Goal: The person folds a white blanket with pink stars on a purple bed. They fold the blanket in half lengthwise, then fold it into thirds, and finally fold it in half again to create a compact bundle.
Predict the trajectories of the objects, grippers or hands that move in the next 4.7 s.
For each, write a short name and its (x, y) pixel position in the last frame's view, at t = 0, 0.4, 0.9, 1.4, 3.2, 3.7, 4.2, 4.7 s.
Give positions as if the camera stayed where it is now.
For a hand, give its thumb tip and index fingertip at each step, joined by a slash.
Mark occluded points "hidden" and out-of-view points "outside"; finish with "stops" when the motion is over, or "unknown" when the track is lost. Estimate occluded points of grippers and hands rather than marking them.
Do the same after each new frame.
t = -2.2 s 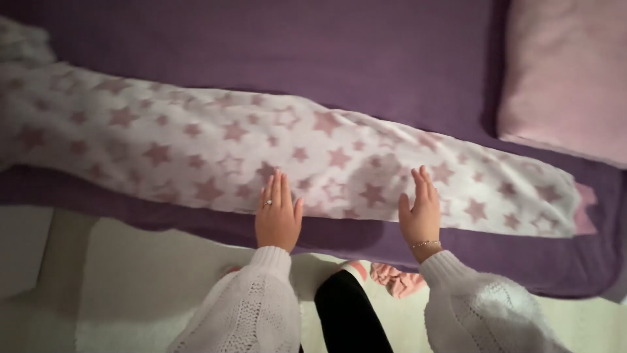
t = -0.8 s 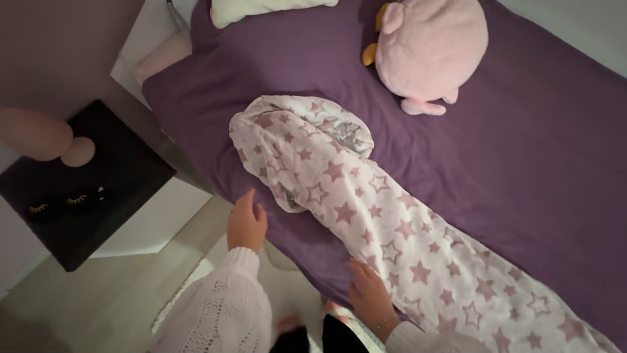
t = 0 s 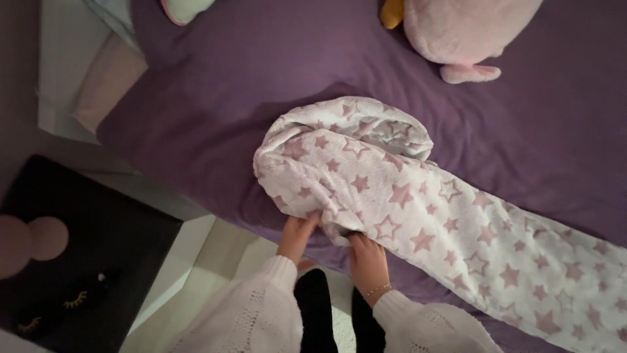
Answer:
white fleece onesie with pink stars: (441, 221) (458, 223) (453, 220) (449, 221) (449, 233) (441, 232) (428, 228) (424, 228)
left hand: (320, 209)/(312, 197) (315, 191)/(311, 184) (301, 219)/(313, 237) (309, 237)/(312, 232) (320, 183)/(314, 185) (340, 160)/(344, 168) (380, 189)/(366, 168) (364, 203)/(355, 172)
right hand: (354, 250)/(347, 241) (376, 237)/(372, 231) (353, 236)/(344, 228) (335, 274)/(335, 251) outside (509, 288)/(503, 276) (508, 249)/(517, 254) (514, 255)/(529, 255)

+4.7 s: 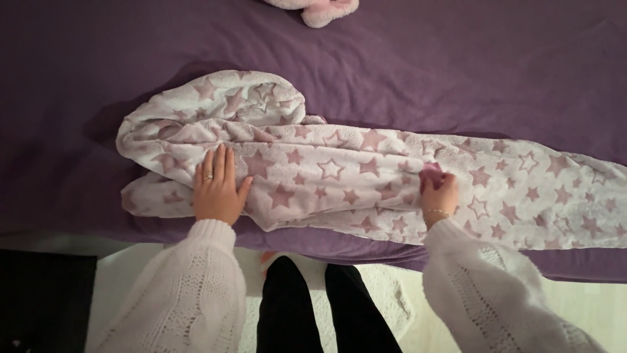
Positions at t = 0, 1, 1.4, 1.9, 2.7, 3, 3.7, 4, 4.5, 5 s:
white fleece onesie with pink stars: (362, 181) (352, 179) (339, 176) (297, 136) (294, 139) (294, 156) (315, 176) (338, 173) (305, 177) (303, 180)
left hand: (252, 179)/(231, 151) (189, 200)/(166, 181) (145, 175)/(148, 175) (169, 181)/(164, 170) (161, 180)/(164, 179) (153, 186)/(148, 179) (124, 150)/(172, 159) (198, 146)/(195, 164) (185, 176)/(171, 171) (185, 205)/(181, 204)
right hand: (424, 181)/(438, 176) (318, 202)/(327, 171) (195, 187)/(197, 143) (207, 122)/(209, 108) (200, 106)/(197, 87) (176, 167)/(162, 118) (194, 206)/(206, 156) (210, 198)/(210, 161) (285, 117)/(312, 88) outside

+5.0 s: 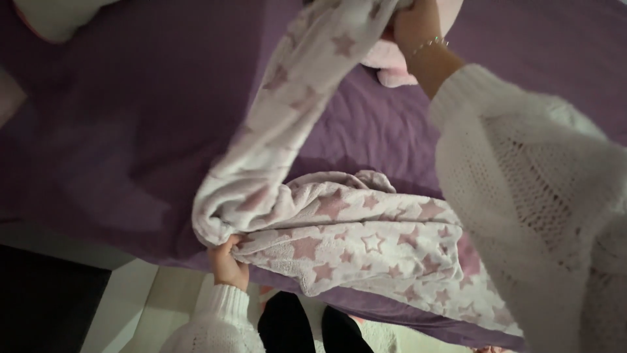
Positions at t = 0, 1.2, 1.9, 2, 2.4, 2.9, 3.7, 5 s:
white fleece onesie with pink stars: (382, 240) (457, 262) (558, 329) (550, 322) (551, 297) (542, 288) (588, 309) (585, 299)
left hand: (242, 238)/(240, 236) (308, 210)/(278, 182) (530, 319)/(547, 295) (529, 329)/(550, 305) (534, 352)/(554, 339) (533, 335)/(566, 324) (538, 306)/(528, 280) (382, 201)/(368, 197)
right hand: (404, 24)/(390, 10) (366, 238)/(370, 204) (532, 256)/(511, 245) (521, 252)/(499, 247) (509, 243)/(496, 241) (525, 299)/(515, 295) (576, 306)/(595, 291) (485, 287)/(506, 256)

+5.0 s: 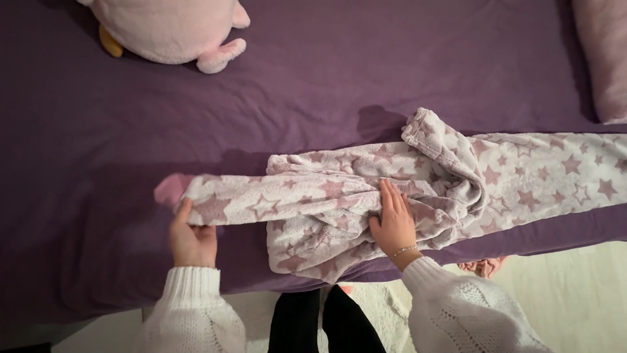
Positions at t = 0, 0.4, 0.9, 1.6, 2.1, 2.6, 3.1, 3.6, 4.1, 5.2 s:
white fleece onesie with pink stars: (436, 196) (454, 197) (465, 196) (470, 197) (472, 194) (469, 193) (448, 198) (441, 190) (443, 196) (456, 183)
left hand: (185, 192)/(186, 192) (328, 181)/(324, 167) (412, 242)/(414, 227) (390, 226)/(381, 200) (419, 207)/(409, 182) (461, 229)/(448, 196) (460, 222)/(445, 185) (516, 209)/(518, 208) (510, 196)/(507, 192) (478, 205)/(470, 194)
right hand: (373, 221)/(381, 183) (399, 206)/(390, 173) (539, 186)/(546, 180) (542, 184)/(544, 178) (516, 201)/(511, 185) (455, 163)/(458, 147) (520, 185)/(529, 185) (533, 164)/(528, 162) (525, 201)/(529, 187) (482, 207)/(474, 197)

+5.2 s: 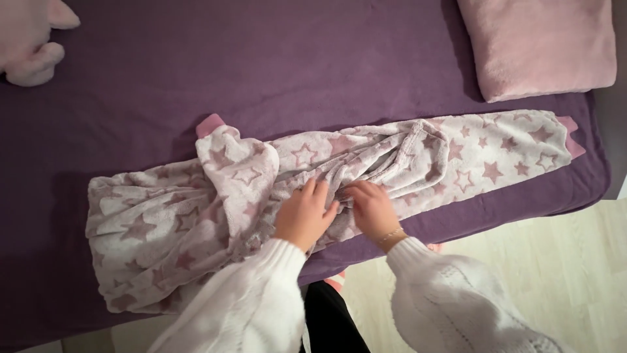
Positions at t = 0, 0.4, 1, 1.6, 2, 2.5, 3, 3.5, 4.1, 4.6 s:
white fleece onesie with pink stars: (318, 181) (324, 188) (324, 184) (319, 187) (314, 191) (324, 189) (324, 196) (325, 190) (325, 183) (324, 183)
left hand: (332, 206)/(323, 195) (297, 159)/(293, 152) (335, 229)/(329, 208) (303, 236)/(301, 225) (310, 232)/(302, 227) (309, 210)/(298, 217) (291, 211)/(283, 214) (302, 240)/(301, 230) (330, 196)/(319, 190) (328, 188)/(308, 182)
right hand: (356, 203)/(345, 194) (371, 221)/(364, 223) (389, 180)/(398, 169) (452, 151)/(455, 145) (438, 190)/(437, 186) (425, 169)/(415, 177) (501, 107)/(479, 98) (468, 156)/(457, 161) (453, 156)/(473, 151) (440, 148)/(447, 155)

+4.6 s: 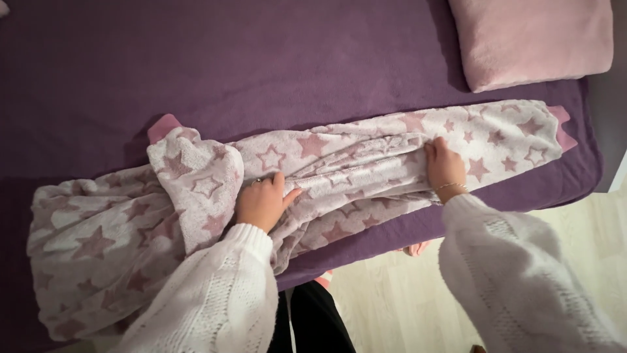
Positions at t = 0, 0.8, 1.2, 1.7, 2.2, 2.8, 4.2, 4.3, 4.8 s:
white fleece onesie with pink stars: (299, 186) (301, 185) (292, 196) (289, 194) (280, 199) (292, 203) (305, 197) stops
left hand: (298, 195)/(276, 189) (331, 230)/(319, 198) (287, 301)/(287, 277) (32, 297)/(33, 283) (101, 280)/(104, 262) (183, 277)/(173, 239) (222, 271)/(217, 233) (226, 277)/(224, 243) (183, 210)/(182, 206)
right hand: (422, 145)/(430, 153) (383, 182)/(392, 159) (353, 221)/(364, 195) (158, 227)/(168, 176) (257, 177)/(255, 156) (332, 212)/(336, 211) (388, 195)/(399, 197) (399, 193)/(408, 196) (398, 199)/(408, 202)

